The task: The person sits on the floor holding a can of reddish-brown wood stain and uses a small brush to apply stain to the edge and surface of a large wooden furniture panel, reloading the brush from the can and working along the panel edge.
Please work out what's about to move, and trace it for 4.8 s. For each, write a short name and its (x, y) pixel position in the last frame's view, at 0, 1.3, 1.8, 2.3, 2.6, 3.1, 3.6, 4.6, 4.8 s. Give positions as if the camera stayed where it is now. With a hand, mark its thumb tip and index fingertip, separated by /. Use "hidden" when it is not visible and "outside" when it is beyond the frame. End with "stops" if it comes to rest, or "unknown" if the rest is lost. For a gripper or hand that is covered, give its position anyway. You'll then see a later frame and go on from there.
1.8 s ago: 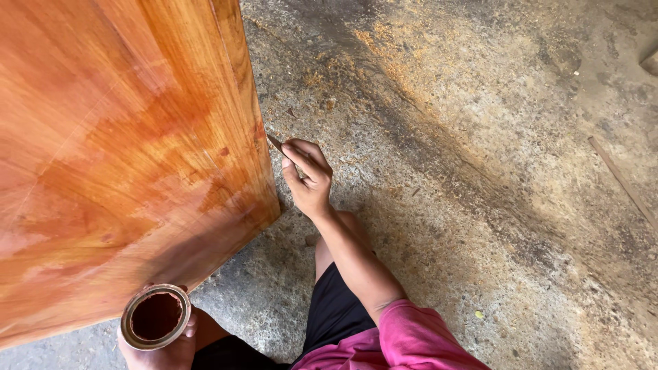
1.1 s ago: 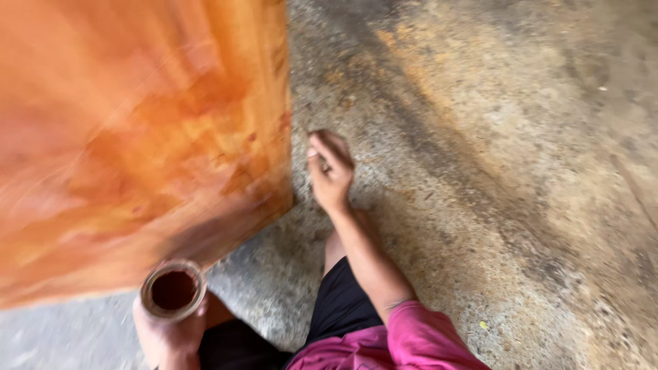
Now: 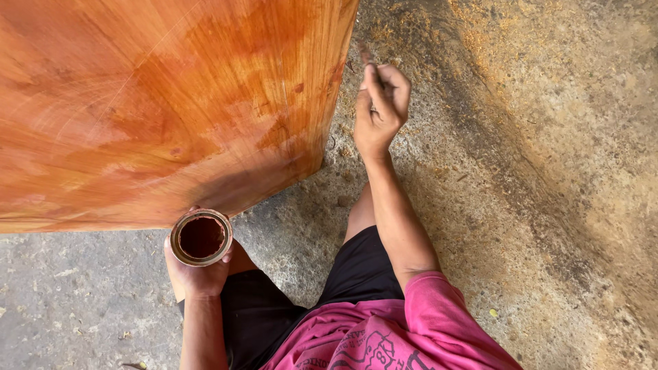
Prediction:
small yellow-labelled can of wood stain: (202, 237) (236, 232) (224, 233) (211, 235) stops
thin metal knife applicator with dark handle: (370, 65) (237, 225) (313, 175) (355, 88) (348, 86) (353, 85) (352, 88) (340, 93) (332, 105)
left hand: (173, 226)/(197, 210) (190, 234)/(214, 204) (177, 237)/(208, 207) (181, 224)/(204, 207) (184, 219)/(207, 207) (179, 226)/(202, 207) (177, 227)/(200, 208) (175, 229)/(200, 209) (193, 228)/(203, 211)
right hand: (362, 81)/(362, 70) (261, 232)/(259, 229) (317, 177)/(314, 165) (359, 107)/(358, 94) (348, 103)/(352, 90) (352, 93)/(355, 83) (349, 94)/(353, 85) (342, 105)/(343, 94) (334, 121)/(334, 114)

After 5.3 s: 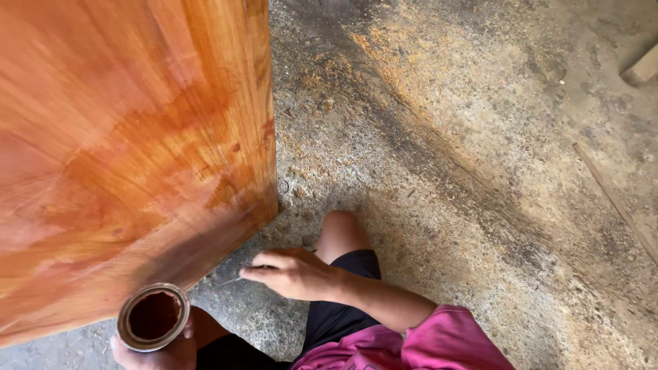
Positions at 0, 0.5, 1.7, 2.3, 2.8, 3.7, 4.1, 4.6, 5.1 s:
small yellow-labelled can of wood stain: (154, 317) (149, 320) outside outside (201, 314) (255, 286) (280, 298) (285, 303) (271, 294)
thin metal knife applicator with dark handle: (241, 277) (251, 278) (265, 302) (262, 310) (274, 314) (274, 310) (297, 310) (295, 308) (308, 300)
left hand: (135, 301)/(159, 283) (151, 310)/(163, 290) outside outside/(122, 351) (156, 324)/(185, 296) (220, 277)/(250, 267) (243, 279)/(274, 268) (248, 282)/(280, 269) (248, 277)/(282, 277)
right hand: (258, 280)/(239, 276) (265, 283)/(240, 284) (278, 301)/(261, 296) (279, 313)/(265, 301) (286, 326)/(284, 303) (288, 324)/(287, 310) (318, 320)/(309, 306) (314, 321)/(309, 309) (314, 319)/(315, 301)

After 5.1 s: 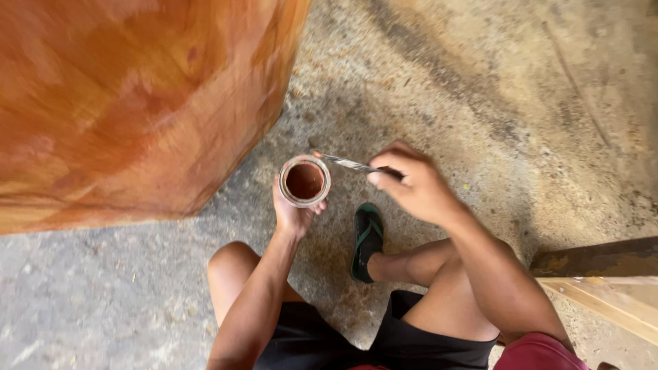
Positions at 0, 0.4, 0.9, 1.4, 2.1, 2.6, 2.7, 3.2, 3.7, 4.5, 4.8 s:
small yellow-labelled can of wood stain: (304, 182) (308, 189) (266, 211) (259, 216) (277, 202) (263, 219) (248, 233) stops
thin metal knife applicator with dark handle: (360, 166) (298, 194) (267, 210) (256, 226) (307, 167) (286, 163) (282, 163) (268, 160) (263, 156) stops
round metal can lid: hidden hidden (242, 270) (229, 262) (271, 208) (255, 228) (239, 243) (238, 250) stops
left hand: (276, 170)/(313, 163) (299, 179)/(335, 182) (228, 237)/(238, 234) (248, 267)/(220, 243) (286, 224)/(275, 192) (268, 243)/(267, 215) (255, 255)/(251, 228) (249, 263)/(249, 230) stops
right hand: (368, 183)/(367, 165) (319, 221)/(300, 145) (290, 231)/(247, 173) (269, 232)/(246, 196) (302, 180)/(302, 171) (282, 157)/(282, 145) (281, 152)/(279, 140) (267, 159)/(270, 148) (263, 158)/(266, 148) stops

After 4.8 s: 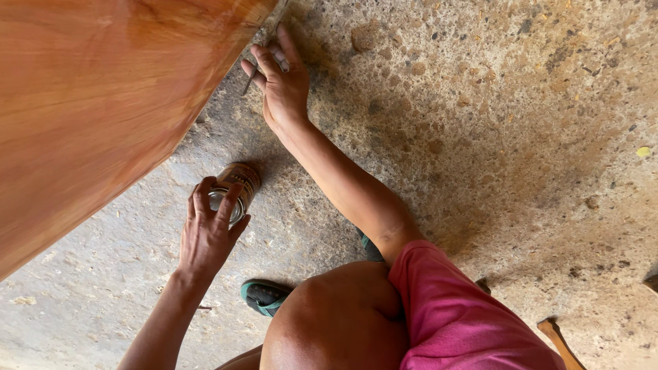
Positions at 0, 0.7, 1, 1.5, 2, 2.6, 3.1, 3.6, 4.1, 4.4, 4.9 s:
small yellow-labelled can of wood stain: (235, 186) (237, 180) (237, 180) (238, 179) (238, 178) (239, 179) (239, 179) (241, 178) (236, 162) (227, 162) (232, 156)
thin metal knife applicator with dark handle: (263, 47) (260, 47) (263, 46) (256, 40) (258, 44) (260, 44) (260, 44) (256, 46) (282, 119) (259, 149) (278, 150)
round metal can lid: (225, 206) (228, 200) (228, 199) (228, 198) (228, 198) (229, 198) (229, 198) (232, 197) (228, 174) (205, 178) (218, 168)
left hand: (247, 219)/(239, 182) (251, 213)/(242, 175) (251, 213)/(241, 176) (250, 213)/(241, 176) (250, 213)/(241, 177) (250, 213)/(242, 177) (251, 212)/(242, 175) (252, 209)/(232, 171) (250, 188)/(217, 148) (233, 189)/(195, 138) (249, 170)/(204, 140)
right hand: (255, 49)/(277, 20) (252, 48)/(273, 16) (254, 47)/(272, 17) (252, 45)/(268, 12) (256, 43)/(273, 14) (255, 42)/(276, 13) (256, 41)/(274, 10) (254, 52)/(273, 24) (306, 137)/(292, 112) (297, 152)/(271, 133) (313, 157)/(294, 137)

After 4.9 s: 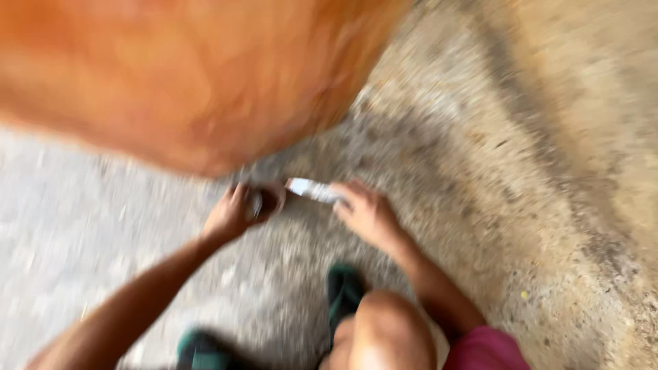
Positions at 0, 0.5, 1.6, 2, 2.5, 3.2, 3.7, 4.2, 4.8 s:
small yellow-labelled can of wood stain: (266, 200) (286, 201) (267, 204) stops
thin metal knife applicator with dark handle: (319, 192) (298, 202) (342, 161) (319, 159) (308, 156) stops
round metal can lid: (252, 205) (271, 206) (258, 207) (259, 212) stops
left hand: (272, 215)/(254, 183) (283, 227)/(272, 185) (270, 235)/(276, 191) (265, 238)/(284, 214) stops
right hand: (337, 204)/(334, 187) (320, 204)/(314, 201) (337, 157)/(348, 141) (316, 159)/(327, 150) (305, 157)/(317, 148) (303, 155)/(316, 145) stops

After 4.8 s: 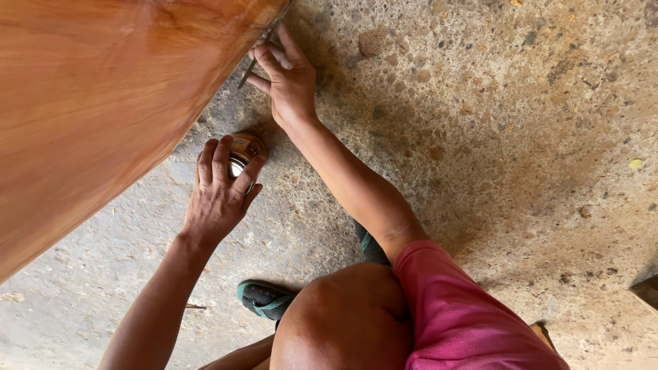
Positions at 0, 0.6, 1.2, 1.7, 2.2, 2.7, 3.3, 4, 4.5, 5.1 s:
small yellow-labelled can of wood stain: (247, 151) (246, 151) (246, 152) (247, 152) (245, 151) (247, 152) (246, 152) (245, 157) (251, 150) (269, 141)
thin metal knife applicator with dark handle: (262, 45) (258, 54) (265, 52) (263, 56) (260, 46) (259, 48) (266, 53) (287, 78) (284, 154) (280, 145)
round metal can lid: (235, 169) (235, 169) (236, 170) (235, 170) (234, 169) (235, 170) (234, 170) (236, 172) (231, 164) (254, 149)
left hand: (262, 185)/(263, 156) (261, 186)/(264, 156) (262, 187)/(264, 156) (262, 186)/(263, 156) (261, 186)/(262, 156) (262, 186)/(263, 156) (262, 186)/(262, 156) (266, 193)/(254, 153) (257, 180)/(224, 134) (278, 171)/(243, 119)
right hand: (258, 49)/(276, 15) (251, 59)/(268, 28) (259, 56)/(278, 24) (253, 63)/(268, 32) (257, 44)/(275, 14) (255, 51)/(272, 19) (258, 54)/(275, 24) (281, 95)/(289, 58) (326, 144)/(303, 139) (297, 140)/(285, 136)

